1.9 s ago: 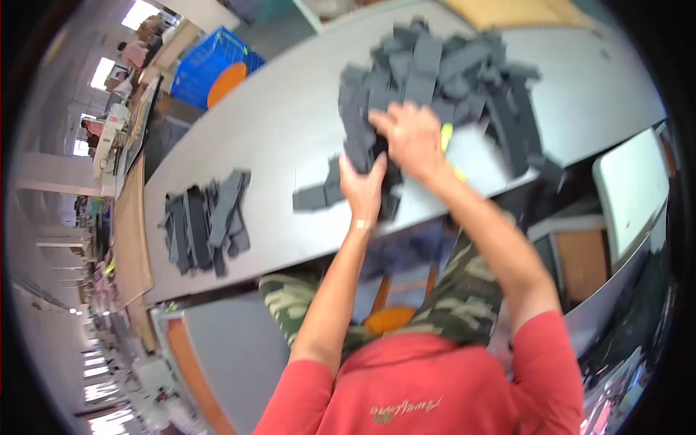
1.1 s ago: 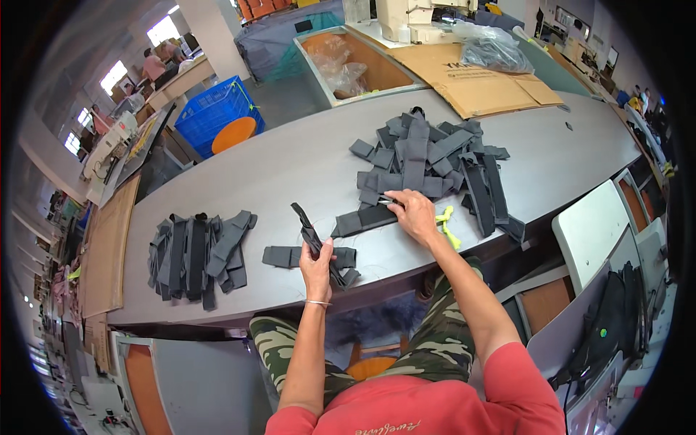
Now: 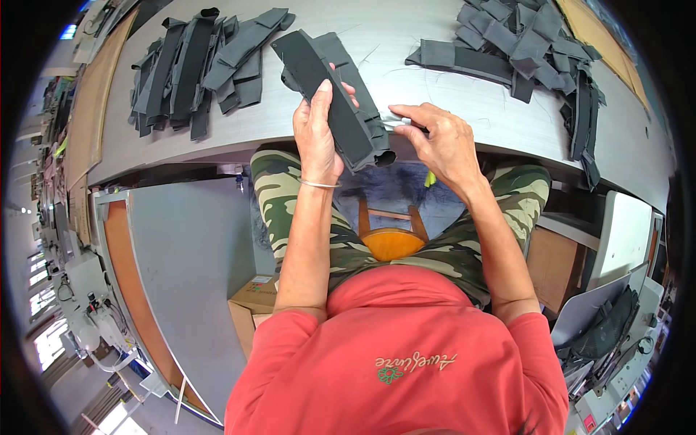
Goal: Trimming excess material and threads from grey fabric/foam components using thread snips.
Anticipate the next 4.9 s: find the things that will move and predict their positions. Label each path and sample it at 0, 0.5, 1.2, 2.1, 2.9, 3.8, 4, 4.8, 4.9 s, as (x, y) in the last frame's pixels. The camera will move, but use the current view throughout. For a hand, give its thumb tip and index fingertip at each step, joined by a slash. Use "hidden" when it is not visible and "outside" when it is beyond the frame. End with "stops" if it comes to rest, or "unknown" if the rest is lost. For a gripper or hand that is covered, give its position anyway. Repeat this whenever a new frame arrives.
grey fabric strip with black foam backing: (332, 100) (320, 107) (335, 154) (363, 165) (342, 151) (347, 155) (351, 146) (367, 112) (364, 114)
thread snips with neon yellow ribbon: (405, 123) (383, 117) (391, 128) (383, 128) (366, 178) (410, 159) (395, 178) (422, 132) (419, 131)
left hand: (322, 83)/(333, 69) (304, 88)/(322, 71) (306, 125)/(348, 128) (342, 135)/(363, 127) (313, 123)/(324, 112) (321, 123)/(352, 126) (307, 111)/(341, 106) (379, 157)/(381, 122) (385, 168)/(381, 124)
right hand: (400, 128)/(395, 109) (376, 120)/(372, 109) (381, 138)/(377, 113) (378, 135)/(374, 117) (359, 184)/(354, 167) (398, 171)/(391, 151) (378, 193)/(373, 151) (395, 143)/(388, 119) (395, 143)/(387, 121)

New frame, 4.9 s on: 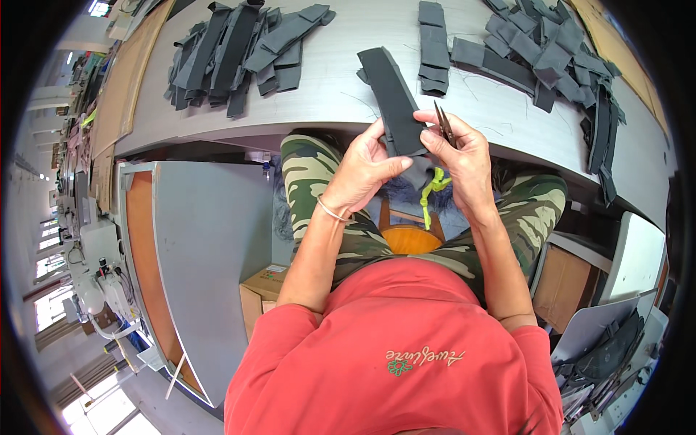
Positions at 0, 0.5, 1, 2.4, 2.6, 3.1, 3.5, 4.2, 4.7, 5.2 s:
grey fabric strip with black foam backing: (396, 107) (384, 107) (397, 119) (402, 131) (402, 133) (432, 118) (408, 114) (406, 115) (423, 114) (435, 117)
thread snips with neon yellow ribbon: (446, 127) (414, 151) (430, 150) (443, 141) (444, 147) (451, 186) (436, 173) (441, 176) (440, 157) (476, 155)
left hand: (412, 158)/(411, 119) (406, 153)/(398, 120) (418, 159)/(413, 133) (407, 160)/(403, 124) (406, 159)/(403, 127) (423, 169)/(427, 140) (398, 133)/(404, 125) (401, 127)/(404, 125) (432, 161)/(423, 120) (442, 169)/(437, 133)
right hand: (422, 136)/(416, 115) (411, 156)/(404, 142) (427, 150)/(413, 127) (440, 149)/(441, 134) (441, 150)/(443, 136) (437, 184)/(426, 155) (443, 165)/(430, 153) (443, 176)/(423, 157) (442, 159)/(430, 136) (451, 157)/(450, 162)

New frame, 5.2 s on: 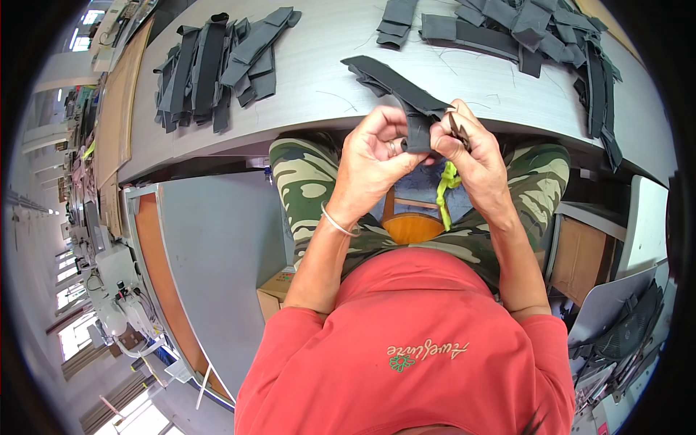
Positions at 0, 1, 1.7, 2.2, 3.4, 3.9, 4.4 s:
grey fabric strip with black foam backing: (409, 100) (415, 101) (415, 100) (406, 102) (399, 102) (439, 148) (396, 181)
thread snips with neon yellow ribbon: (459, 134) (440, 138) (436, 137) (436, 172) (450, 145) (507, 166) (457, 119)
left hand: (424, 154)/(415, 117) (412, 141)/(407, 136) (417, 143)/(413, 139) (381, 112)/(401, 112) (404, 130)/(385, 114) (418, 157)/(408, 127) (403, 123)/(412, 118)
right hand: (432, 140)/(432, 145) (440, 144)/(441, 132) (436, 140)/(436, 130) (438, 164)/(419, 146) (442, 153)/(445, 134) (457, 149)/(461, 138) (450, 126)/(444, 98)

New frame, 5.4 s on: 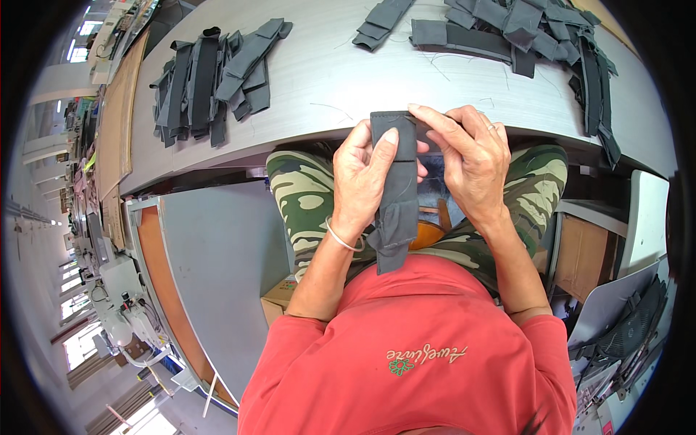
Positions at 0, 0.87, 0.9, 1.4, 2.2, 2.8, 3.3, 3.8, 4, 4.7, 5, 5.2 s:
grey fabric strip with black foam backing: (396, 189) (400, 190) (399, 192) (403, 194) (414, 200) (403, 201) (404, 202) (404, 205) (404, 205) (408, 207) (410, 209) (403, 209)
thread snips with neon yellow ribbon: (437, 128) (455, 124) (457, 124) (435, 126) (445, 128) (433, 172) (416, 173) (406, 188) (414, 170) (414, 175) (423, 173) (432, 181)
left hand: (390, 129)/(404, 126) (400, 128)/(416, 126) (397, 128)/(413, 126) (406, 132)/(418, 130) (413, 148)/(422, 134) (388, 136)/(402, 133) (385, 138)/(405, 131) (386, 141)/(406, 142) (385, 140)/(407, 140) (384, 142)/(404, 142) stops
right hand: (438, 137)/(414, 111) (448, 133)/(443, 100) (448, 132)/(446, 98) (444, 132)/(428, 114) (425, 132)/(425, 117) (435, 174)/(430, 163) (412, 179)/(409, 165) (409, 189)/(405, 178) (412, 177)/(409, 160) (410, 183)/(410, 166) (408, 182)/(406, 164) (424, 192)/(415, 173)

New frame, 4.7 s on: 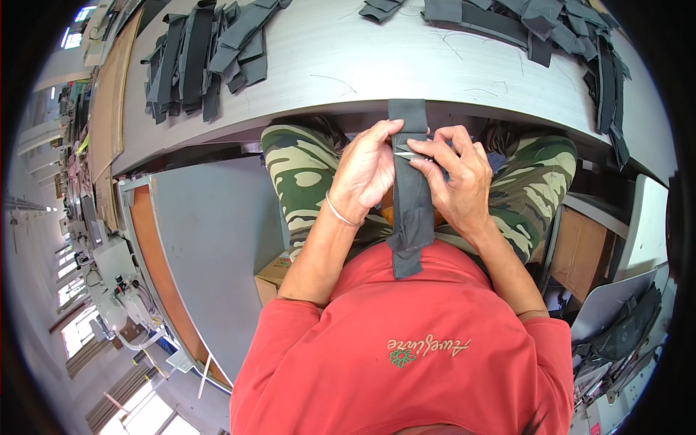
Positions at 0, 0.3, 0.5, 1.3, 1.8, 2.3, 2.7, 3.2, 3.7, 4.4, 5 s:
grey fabric strip with black foam backing: (411, 188) (414, 190) (406, 190) (410, 191) (411, 199) (407, 199) (405, 200) (405, 199) (404, 200) (403, 202) (398, 162)
thread snips with neon yellow ribbon: (420, 156) (430, 154) (441, 163) (422, 159) (422, 169) (439, 169) (443, 156) (437, 151) (441, 194) (428, 170) (468, 155)
left hand: (389, 119)/(410, 120) (389, 119)/(409, 121) (386, 123)/(409, 122) (382, 120)/(405, 119) (402, 126)/(413, 134) (401, 127)/(405, 142) (400, 128)/(405, 144) (405, 134)/(406, 143) (401, 131)/(404, 143) (403, 136)/(405, 140) (385, 193)/(408, 139)
right hand: (415, 164)/(416, 145) (414, 162)/(412, 143) (431, 174)/(422, 153) (416, 167)/(412, 149) (422, 164)/(409, 159) (421, 168)/(427, 159) (417, 163)/(419, 172) (413, 158)/(412, 168) (418, 196)/(417, 182) (426, 174)/(425, 164) (435, 164)/(436, 147)

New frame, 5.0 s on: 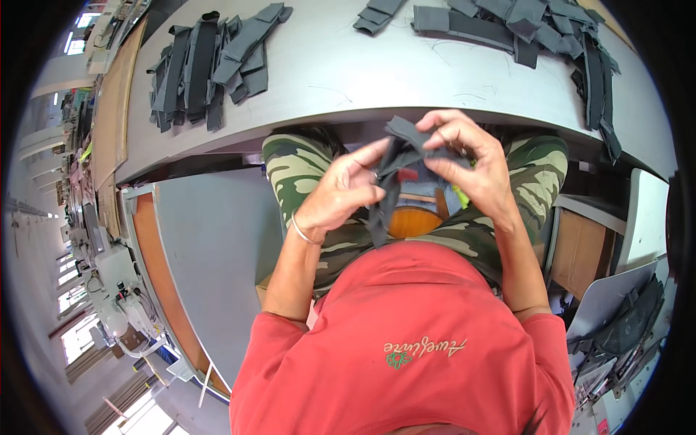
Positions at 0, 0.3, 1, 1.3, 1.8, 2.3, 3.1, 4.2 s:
grey fabric strip with black foam backing: (393, 165) (407, 149) (399, 105) (398, 105) (391, 110) (376, 96) (386, 95) (389, 106)
thread snips with neon yellow ribbon: (459, 156) (458, 148) (454, 149) (453, 147) (446, 146) (456, 130) (451, 131) hidden
left hand: (381, 195)/(402, 143) (390, 156)/(403, 124) (385, 81)/(396, 83) (390, 92)/(381, 86) (374, 98)/(361, 90) (390, 110)/(343, 71) (406, 125)/(358, 72) (419, 144)/(363, 76)
right hand: (428, 165)/(428, 150) (425, 173)/(431, 148) (440, 153)/(429, 124) (441, 145)/(438, 114) (438, 148)/(431, 120) (446, 131)/(444, 110) (450, 134)/(446, 121) (427, 124)/(429, 119)

